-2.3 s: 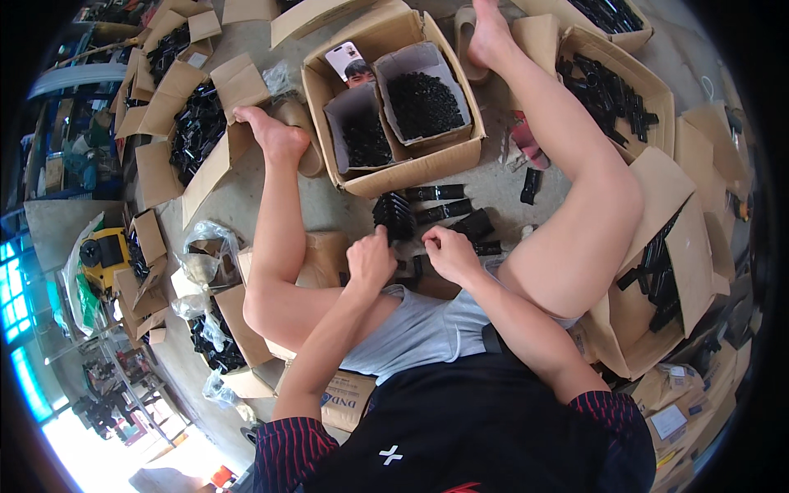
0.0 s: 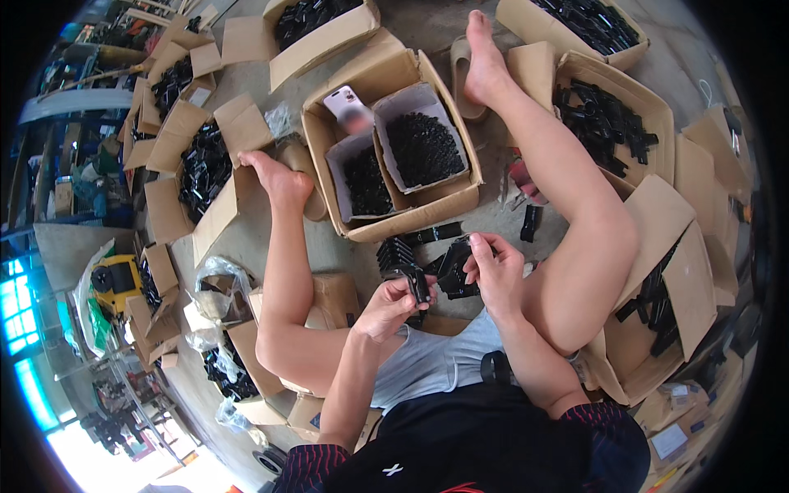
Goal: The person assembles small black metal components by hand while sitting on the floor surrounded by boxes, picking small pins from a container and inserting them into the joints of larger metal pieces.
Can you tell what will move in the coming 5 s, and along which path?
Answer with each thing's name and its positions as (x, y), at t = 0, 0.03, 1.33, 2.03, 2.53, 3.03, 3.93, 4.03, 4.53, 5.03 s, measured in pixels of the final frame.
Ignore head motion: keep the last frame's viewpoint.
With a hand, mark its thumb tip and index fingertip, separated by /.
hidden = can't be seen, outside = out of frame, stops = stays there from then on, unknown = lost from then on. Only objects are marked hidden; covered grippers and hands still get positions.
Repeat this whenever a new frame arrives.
black metal corner joint bracket: (417, 285) (418, 284) (318, 219) (302, 221) (288, 226) (278, 223) (319, 204) (326, 200) (330, 211) (238, 226)
second black metal corner bracket: hidden hidden hidden hidden (361, 175) (361, 175) (329, 192) (326, 198) (332, 204) (230, 203)
left hand: (413, 295)/(432, 279) (416, 292)/(433, 276) (329, 232)/(335, 222) (310, 226)/(321, 217) (294, 224)/(305, 216) (288, 219)/(299, 211) (336, 222)/(335, 203) (344, 224)/(342, 205) (350, 231)/(355, 212) (249, 225)/(258, 212)
right hand: (472, 239)/(466, 240) (469, 241)/(464, 242) (626, 474)/(675, 300) unknown

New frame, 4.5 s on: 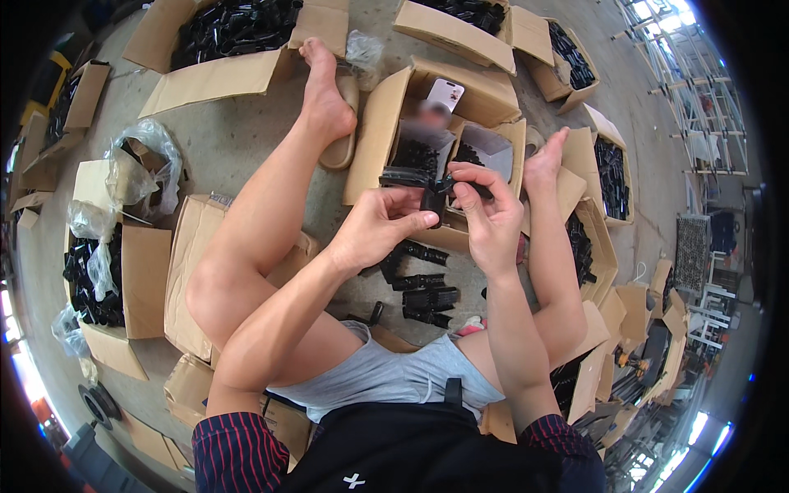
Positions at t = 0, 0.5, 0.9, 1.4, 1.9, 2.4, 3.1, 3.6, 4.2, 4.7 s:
black metal corner joint bracket: (417, 184) (311, 112) (301, 114) (322, 122) (333, 124) (381, 146) (395, 151) (395, 170) (387, 165) (385, 166)
second black metal corner bracket: (456, 187) (345, 82) (328, 76) (348, 92) (363, 97) (419, 126) (424, 138) hidden hidden hidden
left hand: (434, 219)/(438, 203) (342, 126)/(348, 119) (330, 118)/(335, 113) (353, 132)/(355, 122) (365, 138)/(365, 127) (404, 170)/(411, 155) (413, 176)/(415, 164) (398, 182)/(383, 177) (371, 165)/(385, 168) (376, 167)/(382, 169)
right hand: (457, 188)/(458, 174) (499, 120)/(491, 116) (429, 149)/(431, 154) (428, 151)/(429, 152) (420, 144)/(423, 139) (432, 145)/(435, 134) (427, 160)/(427, 149) (405, 164)/(400, 163) (453, 153)/(448, 147) (457, 174)/(459, 169)

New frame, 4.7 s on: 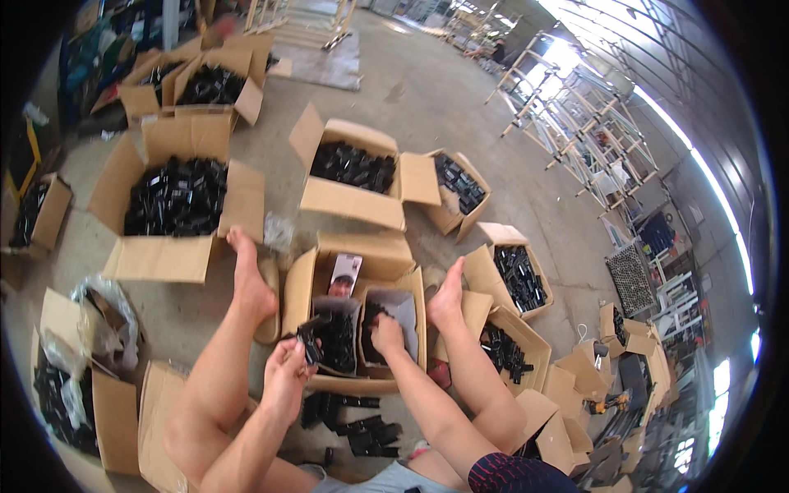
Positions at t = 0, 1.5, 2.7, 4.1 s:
black metal corner joint bracket: (308, 341) (308, 334) (319, 324) (321, 328)
left hand: (301, 344)/(306, 344) (316, 349)/(307, 344) (322, 341)/(312, 337) (326, 344)/(317, 339)
right hand: (377, 327)/(379, 322) (327, 342)/(327, 334) (333, 330)/(333, 326) (341, 333)/(337, 330)

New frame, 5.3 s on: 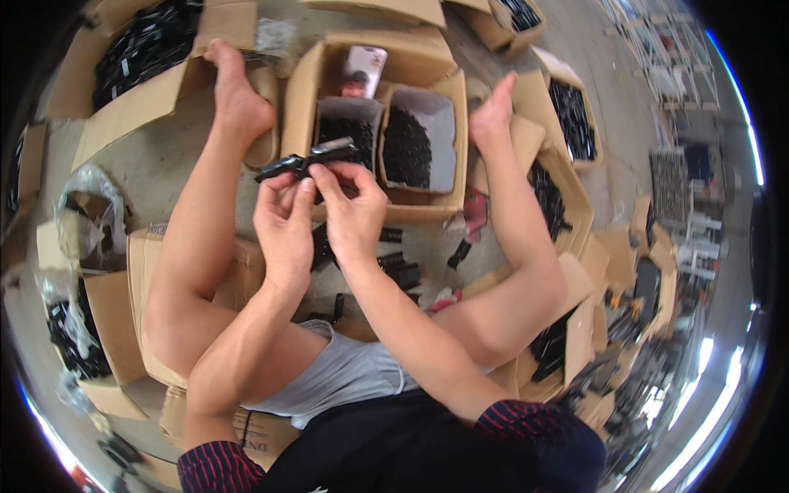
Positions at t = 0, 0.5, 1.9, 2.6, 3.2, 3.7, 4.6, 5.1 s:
black metal corner joint bracket: (301, 164) (336, 182) (317, 186) (360, 221) (357, 226) (275, 170) (271, 162) (311, 182)
second black metal corner bracket: (332, 150) (369, 182) (332, 214) hidden hidden hidden hidden hidden
straight black metal clamp piece: (388, 234) (388, 234) (370, 235) (391, 234) (380, 236) (303, 179) hidden hidden
small black metal pin: hidden hidden hidden hidden hidden hidden (354, 148) (342, 170)
left hand: (298, 184)/(289, 178) (332, 207)/(322, 192) (324, 183)/(314, 141) (374, 245)/(373, 200) (374, 250)/(371, 206) (288, 186)/(278, 146) (280, 173)/(273, 142) (304, 181)/(315, 159)
right hand: (310, 170)/(315, 171) (346, 183)/(359, 168) (397, 251)/(390, 239) (409, 220)/(395, 214) (392, 217)/(376, 215) (411, 173)/(402, 166) (352, 154)/(352, 144) (349, 177)/(356, 174)

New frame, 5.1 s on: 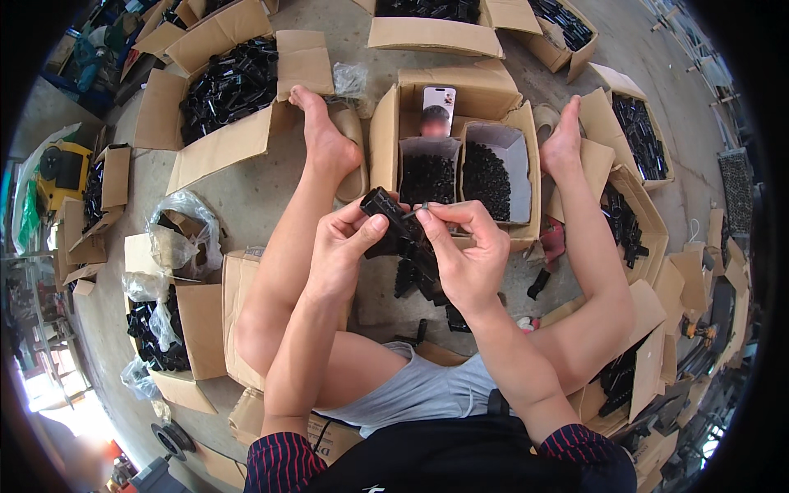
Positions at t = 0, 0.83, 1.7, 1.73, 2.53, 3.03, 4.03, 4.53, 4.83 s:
black metal corner joint bracket: (392, 218) (404, 218) (393, 220) (394, 219) (404, 253) (421, 252) (419, 227) (417, 227) (425, 223)
left hand: (386, 218)/(395, 198) (403, 222)/(408, 205) (411, 234)/(399, 206) (412, 232)/(399, 205) (408, 232)/(424, 235) (411, 234)/(422, 234) (409, 226)/(403, 212) stops
right hand: (424, 214)/(430, 212) (429, 221)/(433, 222) (411, 244)/(421, 225) (407, 244)/(418, 222) (470, 194)/(468, 194) (470, 174)/(472, 173) (427, 228)/(430, 222) (426, 223)/(431, 229) (427, 230)/(436, 227)

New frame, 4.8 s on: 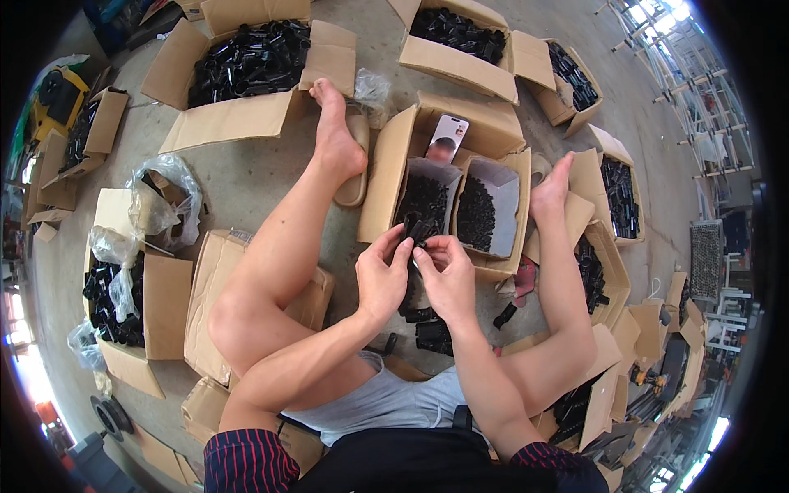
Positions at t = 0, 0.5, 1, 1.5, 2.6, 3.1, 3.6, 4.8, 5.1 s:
black metal corner joint bracket: (418, 240) (407, 251) (409, 248) (410, 248) (410, 264) (451, 293) (444, 289) (363, 173) (354, 190)
left hand: (405, 244)/(398, 229) (400, 244)/(393, 230) (402, 246)/(395, 232) (401, 247)/(393, 233) (406, 257)/(402, 241) (441, 307)/(438, 264) (434, 314)/(436, 306) (363, 218)/(356, 184) (333, 214)/(329, 185)
right hand: (420, 247)/(427, 246) (417, 246)/(423, 246) (420, 245)/(421, 252) (422, 249)/(422, 251) (413, 282)/(428, 254) (464, 296)/(456, 287) (459, 296)/(452, 284) (456, 223)/(457, 216) (425, 225)/(426, 227)

